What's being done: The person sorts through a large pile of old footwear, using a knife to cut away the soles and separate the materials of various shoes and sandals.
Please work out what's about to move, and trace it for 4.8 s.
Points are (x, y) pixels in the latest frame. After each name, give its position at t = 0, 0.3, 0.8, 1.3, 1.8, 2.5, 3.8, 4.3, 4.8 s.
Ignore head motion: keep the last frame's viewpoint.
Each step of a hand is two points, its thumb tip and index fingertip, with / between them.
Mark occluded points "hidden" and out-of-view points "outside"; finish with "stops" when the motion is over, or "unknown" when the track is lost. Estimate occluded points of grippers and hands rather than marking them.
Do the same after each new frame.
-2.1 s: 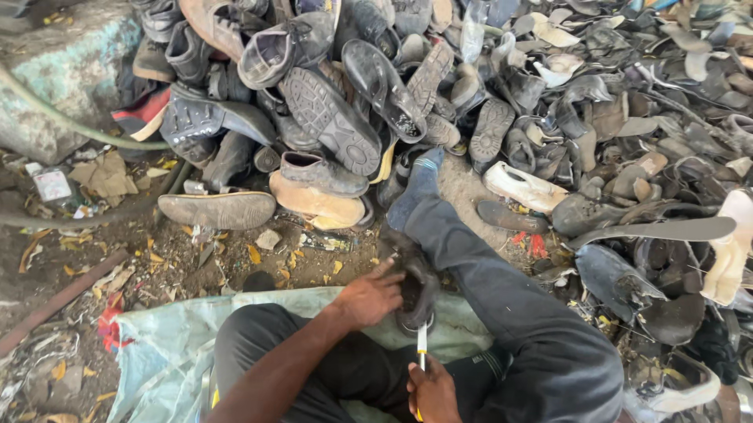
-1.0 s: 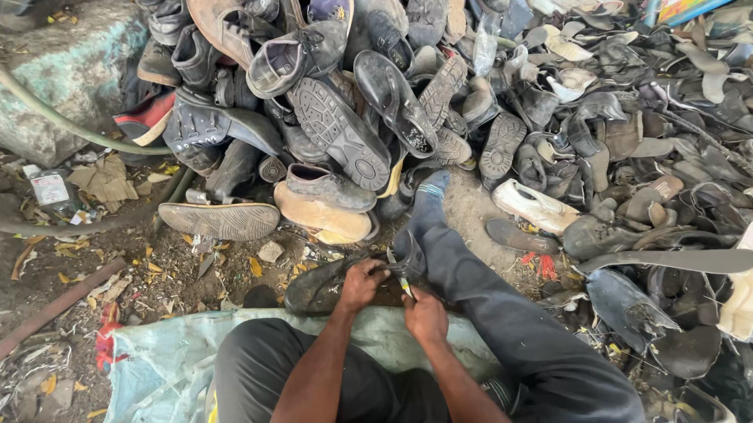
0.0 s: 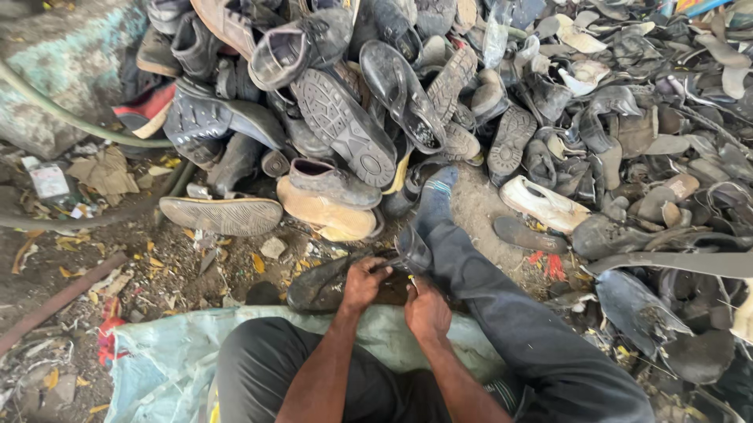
knife with yellow handle: (412, 282) (414, 301) (408, 289) (417, 287) (416, 290) (417, 289) (409, 302) (404, 314) (393, 316)
right hand: (409, 292)/(413, 287) (413, 313)/(417, 302) (406, 298)/(410, 286) (420, 302)/(425, 287) (417, 302)/(420, 291) (419, 301)/(421, 288) (413, 308)/(413, 297) (403, 319)/(405, 309) (396, 330)/(398, 324)

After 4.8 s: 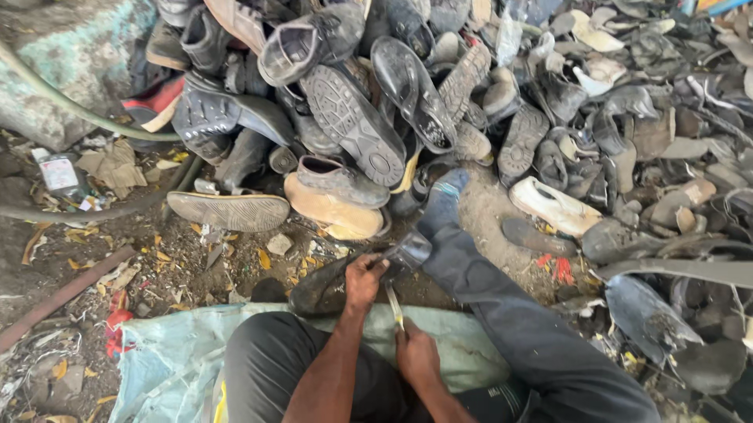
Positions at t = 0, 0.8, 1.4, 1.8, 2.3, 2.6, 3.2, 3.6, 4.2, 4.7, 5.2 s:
knife with yellow handle: (397, 314) (384, 311) (369, 335) (375, 341) (412, 325) (414, 306) (394, 381) (413, 331) (394, 343) (403, 362) (394, 373)
black leather shoe with stitched sole: (340, 284) (337, 283) (345, 272) (351, 270) (386, 282) (388, 280) (396, 281) (395, 283) (395, 287) (401, 298) (410, 296)
left hand: (386, 264)/(386, 259) (375, 259)/(374, 253) (362, 251)/(357, 243) (371, 294)/(356, 286) (411, 285)/(395, 292) (409, 282)/(393, 293) (406, 278)/(392, 291) (402, 277)/(389, 290) (401, 272)/(394, 292) (392, 264)/(392, 284) (384, 260)/(387, 275)
right hand: (399, 328)/(401, 322) (382, 322)/(384, 320) (371, 355)/(374, 342) (375, 354)/(379, 342) (410, 336)/(416, 326) (411, 312)/(415, 311) (395, 405)/(394, 393) (410, 339)/(409, 347) (394, 362)/(392, 367) (396, 384)/(397, 387) (383, 383)/(382, 388)

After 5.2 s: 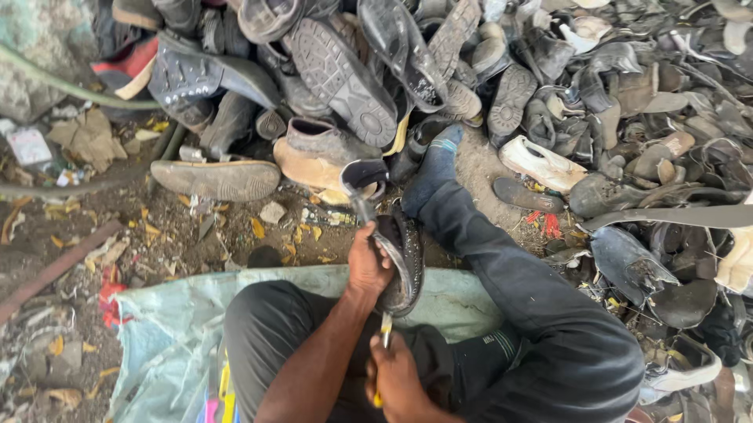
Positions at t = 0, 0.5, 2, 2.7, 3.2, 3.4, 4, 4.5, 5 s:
knife with yellow handle: (385, 333) (385, 328) (391, 229) (394, 243) (373, 286) (365, 281) (383, 298) (419, 310) (417, 279)
black leather shoe with stitched sole: (398, 258) (382, 255) (364, 261) (365, 259) (375, 254) (373, 256) (383, 259) (404, 271) (404, 271)
black leather shoe upper: hidden hidden hidden hidden (311, 233) (311, 230) (326, 246) (242, 216) (330, 264)
left hand: (371, 224)/(374, 239) (348, 217)/(349, 230) (365, 228)/(356, 226) (363, 224)/(353, 222) (357, 221)/(345, 222) (357, 223)/(344, 223) (358, 223)/(348, 218) (225, 183)/(225, 190) (359, 210)/(347, 208)
right hand: (374, 342)/(374, 348) (377, 344)/(375, 340) (399, 240)/(390, 233) (399, 257)/(391, 242) (384, 300)/(373, 284) (372, 291)/(365, 279) (385, 305)/(378, 296) (432, 325)/(426, 307) (412, 303)/(414, 292)

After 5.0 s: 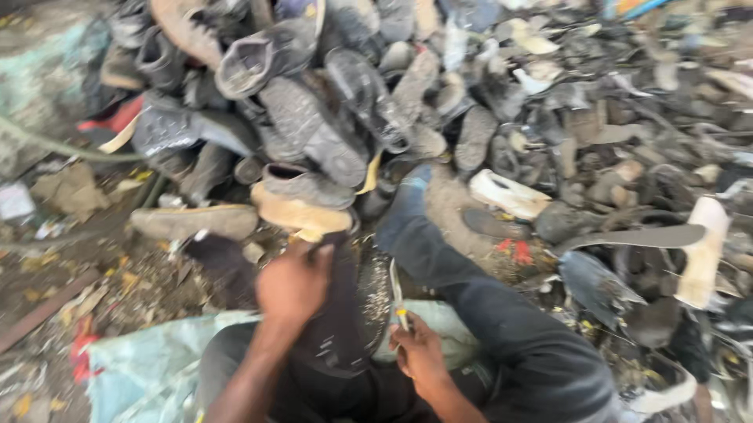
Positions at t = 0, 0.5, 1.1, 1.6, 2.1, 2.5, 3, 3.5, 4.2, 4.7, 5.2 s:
knife with yellow handle: (400, 309) (420, 301) (425, 286) (428, 285) (404, 290) (399, 291) (390, 311) stops
black leather shoe with stitched sole: (374, 294) (374, 294) (382, 291) (183, 350) hidden hidden hidden hidden hidden hidden hidden
black leather shoe upper: (312, 300) (735, 272) hidden hidden hidden hidden hidden hidden hidden hidden hidden
tan shoe: (300, 213) (300, 213) (300, 213) (300, 213) (300, 213) (307, 234) (370, 275) (361, 288) (345, 272) (337, 223) (320, 198)
tan shoe upper: hidden hidden hidden hidden hidden hidden hidden hidden hidden (359, 276) (379, 324)
left hand: (334, 247)/(324, 244) (425, 260)/(403, 240) (359, 290)/(362, 297) (138, 403)/(157, 368) (313, 253)/(298, 231) (314, 258)/(306, 266) (365, 314)/(366, 308) (372, 296)/(344, 266) (348, 269)/(337, 269) (328, 211)/(320, 218) (303, 181)/(300, 183)
right hand: (397, 333)/(399, 322) (405, 322)/(411, 310) (407, 307)/(414, 294) (415, 312)/(420, 297) (394, 317)/(402, 303) (393, 317)/(399, 302) (408, 265)/(400, 259) (386, 282)/(376, 285) (362, 242)/(361, 237) (358, 273)/(358, 263) (447, 298)/(439, 295)

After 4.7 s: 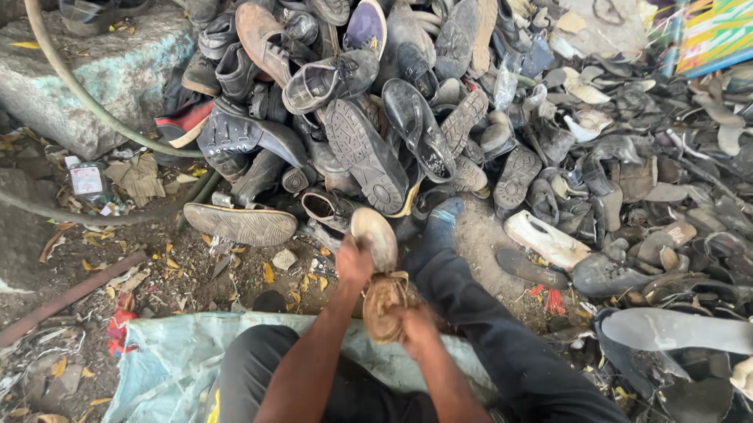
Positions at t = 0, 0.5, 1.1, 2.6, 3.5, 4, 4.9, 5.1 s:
knife with yellow handle: (417, 349) (417, 349) (409, 342) (441, 315) (415, 322) (399, 327) (396, 318) (390, 342)
tan shoe: (376, 253) (361, 226) (280, 337) hidden hidden hidden hidden hidden
tan shoe upper: (388, 308) (402, 361) hidden hidden hidden hidden hidden hidden
grey-brown lace-up shoe: (329, 211) (329, 211) (329, 211) (371, 293) (374, 287) (383, 296) stops
left hand: (367, 238)/(358, 244) (346, 207)/(343, 208) (244, 332)/(242, 314) (372, 310)/(374, 294) (378, 305)/(377, 303) (381, 309)/(378, 309) (378, 298)/(375, 297) (378, 297)/(374, 296)
right hand: (388, 305)/(389, 295) (476, 346)/(468, 341) (436, 360)/(444, 343) (436, 339)/(436, 328) (402, 334)/(402, 303) (407, 362)/(411, 324) (399, 327)/(395, 317) (394, 352)/(389, 341)

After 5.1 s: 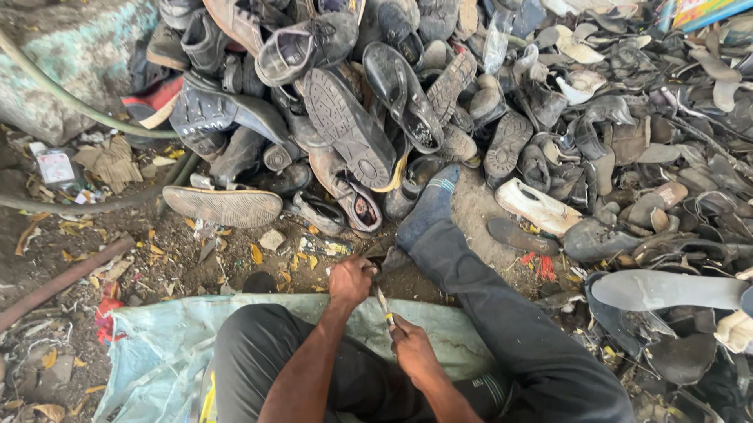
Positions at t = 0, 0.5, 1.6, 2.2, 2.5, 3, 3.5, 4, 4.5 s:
knife with yellow handle: (387, 314) (373, 327) (374, 315) (368, 312) (364, 317) (363, 304) (389, 328) (420, 310) (412, 302)
grey-brown lace-up shoe: (376, 270) (376, 271) (378, 266) (384, 274) (380, 270) (386, 270) (379, 273) (353, 283) (346, 279)
left hand: (372, 270)/(369, 269) (378, 270)/(374, 269) (383, 269)/(379, 267) (386, 270)/(385, 270) (382, 266)/(381, 266) (381, 265)/(381, 265) (363, 282)/(379, 271) (390, 303)/(397, 295) (392, 284)/(395, 277)
right hand: (391, 323)/(385, 313) (371, 339)/(368, 330) (370, 331)/(371, 319) (362, 309)/(357, 308) (357, 324)/(352, 320) (356, 305)/(350, 301) (388, 342)/(380, 339) (423, 331)/(420, 321) (420, 313)/(418, 307)

